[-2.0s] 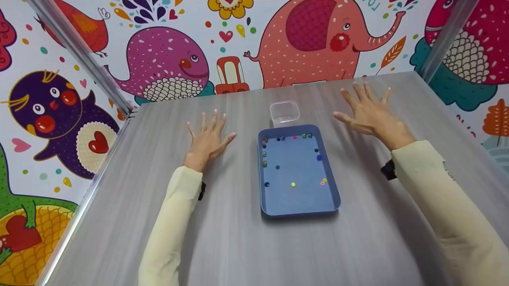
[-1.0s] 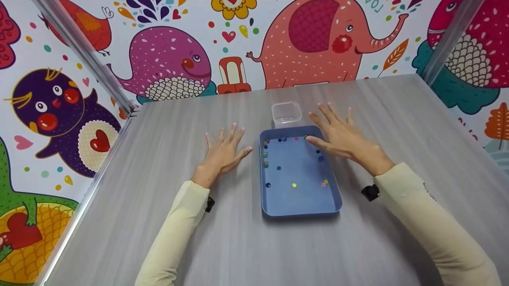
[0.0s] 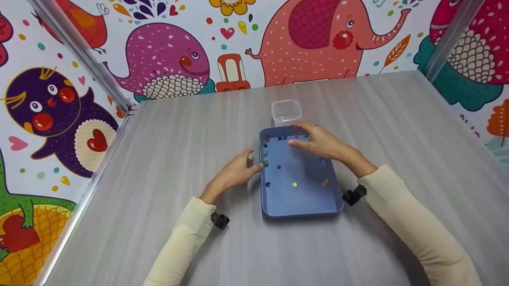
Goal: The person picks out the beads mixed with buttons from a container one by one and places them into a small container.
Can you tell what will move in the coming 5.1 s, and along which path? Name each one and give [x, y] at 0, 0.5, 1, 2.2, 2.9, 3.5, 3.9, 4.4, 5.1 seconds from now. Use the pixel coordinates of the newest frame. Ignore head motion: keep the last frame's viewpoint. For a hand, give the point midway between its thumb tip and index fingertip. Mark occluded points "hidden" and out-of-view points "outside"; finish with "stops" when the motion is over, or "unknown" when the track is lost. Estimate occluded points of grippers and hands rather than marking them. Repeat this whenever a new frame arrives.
green glass bead: [266, 164] [266, 164] [266, 164] [266, 164] [267, 164] [266, 164] [266, 163] [268, 156] [269, 141]
left hand: [258, 160] [262, 169] [263, 171] stops
right hand: [290, 138] [284, 142] [277, 150] [269, 166] [266, 168] [267, 168] [267, 165] [268, 159] [271, 145]

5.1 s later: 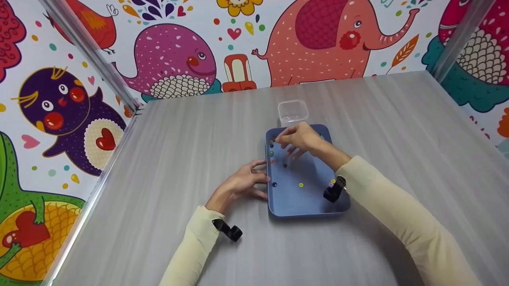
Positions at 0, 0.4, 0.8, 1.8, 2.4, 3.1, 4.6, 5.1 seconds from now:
green glass bead: [275, 141] [279, 136] [285, 124] [295, 113] [298, 116] [299, 117] hidden [298, 118]
right hand: [277, 145] [281, 139] [285, 128] [295, 117] [299, 119] [300, 121] [293, 129] [286, 136]

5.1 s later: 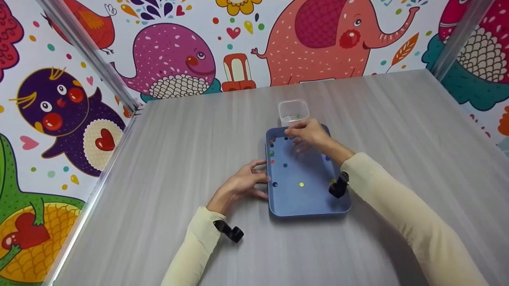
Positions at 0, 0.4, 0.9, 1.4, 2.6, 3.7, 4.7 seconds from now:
green glass bead: [271, 153] [271, 153] [271, 153] [271, 153] [272, 153] [272, 153] [274, 143]
right hand: [287, 135] [282, 139] [278, 144] [275, 150] [272, 155] [271, 156] [275, 146]

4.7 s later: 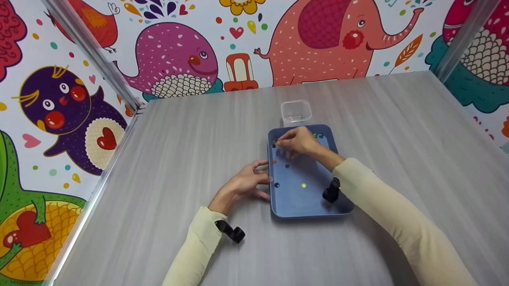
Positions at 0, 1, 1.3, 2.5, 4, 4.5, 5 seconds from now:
green glass bead: [277, 144] [284, 133] [285, 128] [300, 114] [299, 115] hidden hidden
right hand: [277, 147] [284, 136] [285, 131] [300, 117] [299, 117] [297, 117] [292, 120]

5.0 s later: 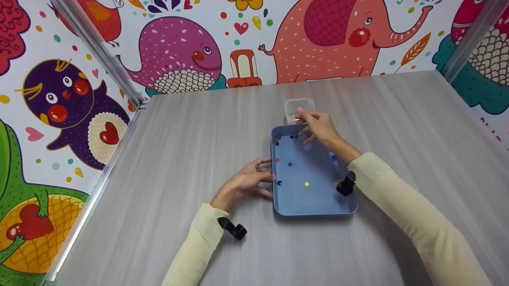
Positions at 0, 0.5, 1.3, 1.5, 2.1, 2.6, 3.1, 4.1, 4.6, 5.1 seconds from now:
right hand: [296, 117] [286, 130] [280, 137] [280, 138] [277, 142] [276, 143] [277, 144] [278, 144] [277, 143] [283, 135]

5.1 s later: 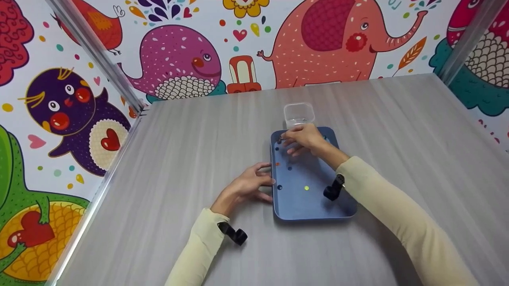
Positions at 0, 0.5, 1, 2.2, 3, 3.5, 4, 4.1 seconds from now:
green glass bead: [282, 137] [289, 126] [295, 121] [306, 115] [310, 116] hidden hidden hidden
right hand: [283, 140] [291, 129] [296, 124] [307, 119] [311, 118] [310, 119] [306, 124] [305, 125]

